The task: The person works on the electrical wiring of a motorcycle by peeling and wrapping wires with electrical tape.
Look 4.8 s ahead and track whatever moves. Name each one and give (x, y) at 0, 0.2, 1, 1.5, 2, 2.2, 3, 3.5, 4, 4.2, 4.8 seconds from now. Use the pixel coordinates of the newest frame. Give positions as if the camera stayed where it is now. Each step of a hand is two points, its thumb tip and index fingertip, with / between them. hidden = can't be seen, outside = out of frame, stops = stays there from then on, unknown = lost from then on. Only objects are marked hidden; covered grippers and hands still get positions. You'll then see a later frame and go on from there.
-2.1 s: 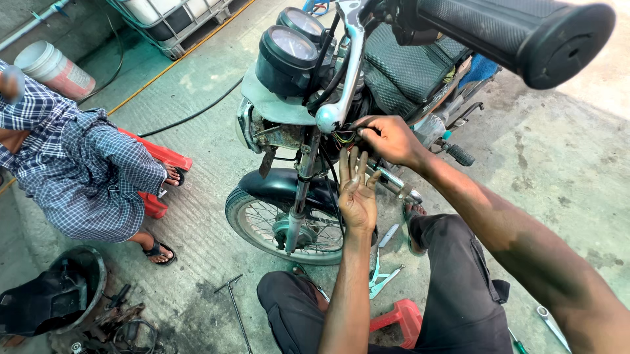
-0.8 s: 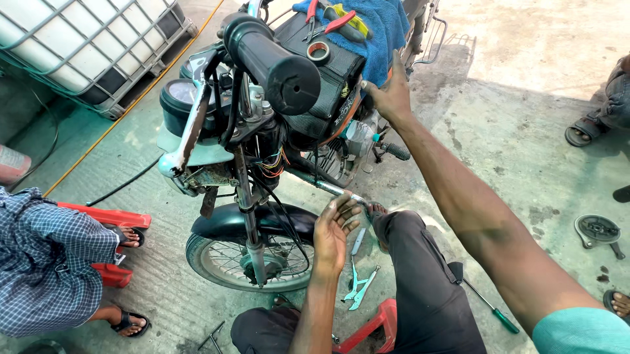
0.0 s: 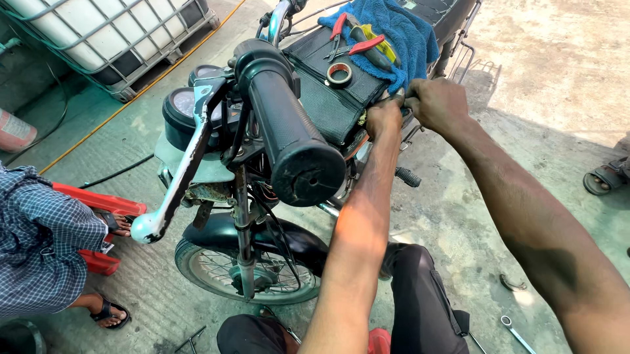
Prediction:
black electrical tape roll: (340, 74) (340, 74) (314, 274) (274, 343) outside outside outside (261, 321) (274, 301) (280, 295) (291, 297)
left hand: (400, 93)/(396, 103) (396, 95)/(395, 104) (324, 284)/(315, 261) (302, 345)/(292, 329) outside/(285, 343) outside/(279, 343) outside (262, 311)/(255, 313) (284, 275)/(291, 263) (289, 267)/(299, 257) (279, 274)/(301, 255)
right hand: (410, 99)/(413, 97) (415, 81)/(419, 73) (330, 281)/(323, 268) (314, 331)/(303, 320) (303, 339)/(302, 324) (309, 320)/(308, 308) (318, 299)/(317, 297) (324, 301)/(322, 300) (342, 311)/(320, 287) (345, 297)/(318, 267) (316, 311)/(310, 301)

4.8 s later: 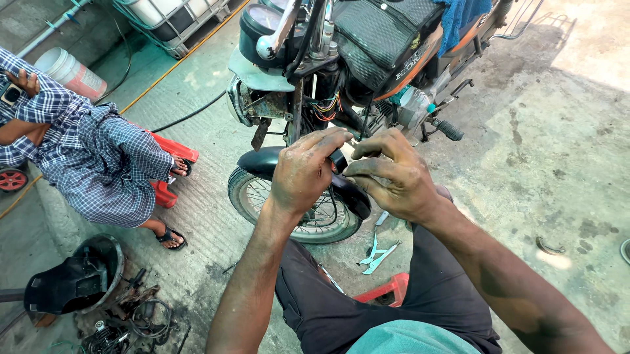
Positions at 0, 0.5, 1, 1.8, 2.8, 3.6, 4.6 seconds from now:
black electrical tape roll: (338, 162) (310, 147) (311, 141) (330, 135) (401, 16) hidden hidden
strip of black electrical tape: hidden hidden hidden hidden hidden (376, 199) (353, 148)
left hand: (326, 153)/(348, 131) (316, 133)/(325, 128) (319, 125)/(325, 120) (339, 118)/(344, 112) (393, 13)/(391, 5) (391, 203)/(385, 187) (335, 147)/(333, 139)
right hand: (356, 184)/(353, 169) (359, 204)/(355, 198) (351, 198)/(344, 179) (345, 159)/(336, 147) (443, 244)/(434, 238) (397, 194)/(385, 187) (365, 149)/(362, 149)

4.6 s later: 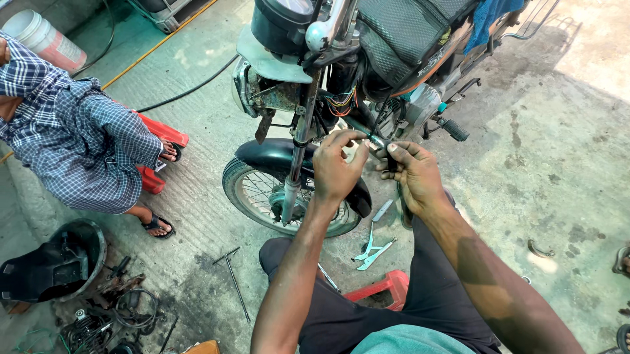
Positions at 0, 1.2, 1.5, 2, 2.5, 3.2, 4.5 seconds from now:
strip of black electrical tape: (382, 147) (361, 112) (349, 107) (337, 114) (338, 113) (347, 112) (355, 115)
left hand: (364, 145)/(361, 136) (342, 92)/(341, 91) (338, 105)/(336, 101) (327, 113)/(335, 99) (328, 113)/(331, 107) (339, 101)/(339, 92) (341, 106)/(337, 105)
right hand: (393, 147)/(388, 147) (364, 99)/(355, 100) (355, 104)/(349, 108) (346, 108)/(343, 109) (344, 106)/(340, 109) (347, 103)/(342, 101) (351, 110)/(347, 115)

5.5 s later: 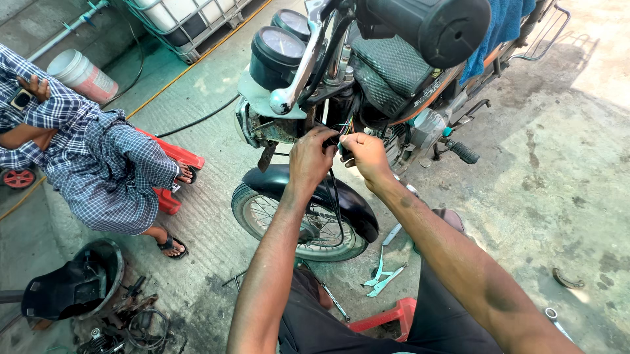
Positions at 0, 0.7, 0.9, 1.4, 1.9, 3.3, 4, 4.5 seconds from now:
strip of black electrical tape: (342, 148) (336, 135) (336, 134) (334, 137) (329, 134) (338, 137) stops
left hand: (334, 147)/(335, 134) (328, 135)/(329, 125) (330, 131)/(325, 129) (328, 127)/(324, 124) (320, 127)/(317, 126) (333, 131)/(337, 131) (329, 135)/(331, 130) (330, 140)/(330, 131)
right hand: (344, 139)/(342, 145) (341, 136)/(346, 118) (341, 139)/(345, 134) (343, 144)/(337, 132) (340, 146)/(336, 131) (344, 137)/(339, 134) (342, 133)/(338, 136) (343, 136)/(339, 140)

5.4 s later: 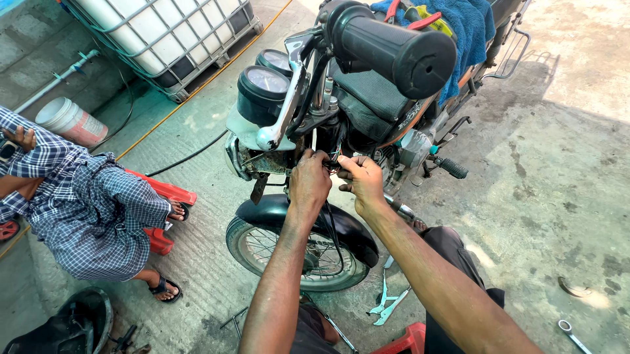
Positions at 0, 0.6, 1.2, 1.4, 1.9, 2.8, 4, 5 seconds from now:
left hand: (323, 168)/(325, 159) (328, 166)/(330, 156) (329, 162)/(327, 153) (328, 164)/(326, 154) (323, 162)/(323, 155) (324, 153)/(321, 150) (327, 164)/(325, 157) (325, 170)/(328, 157)
right hand: (344, 159)/(347, 162) (338, 162)/(339, 171) (338, 160)/(338, 168) (337, 159)/(338, 167) (340, 154)/(336, 151) (334, 159)/(334, 139) (339, 159)/(340, 147) (341, 157)/(338, 164)

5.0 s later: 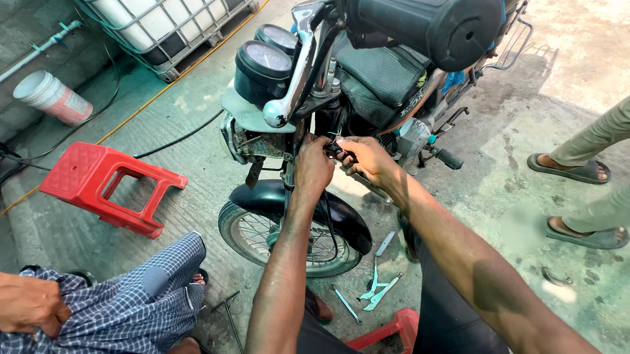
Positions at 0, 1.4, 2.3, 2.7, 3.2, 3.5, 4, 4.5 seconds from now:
left hand: (324, 154)/(327, 140) (317, 140)/(317, 144) (322, 149)/(317, 147) (325, 149)/(322, 138) (333, 149)/(331, 142) (322, 139)/(321, 140) (314, 139)/(314, 139) (326, 153)/(315, 142)
right hand: (340, 141)/(337, 149) (330, 144)/(334, 135) (337, 149)/(333, 137) (341, 150)/(332, 136) (346, 154)/(331, 138) (338, 150)/(330, 133) (334, 151)/(327, 138) (332, 147)/(329, 139)

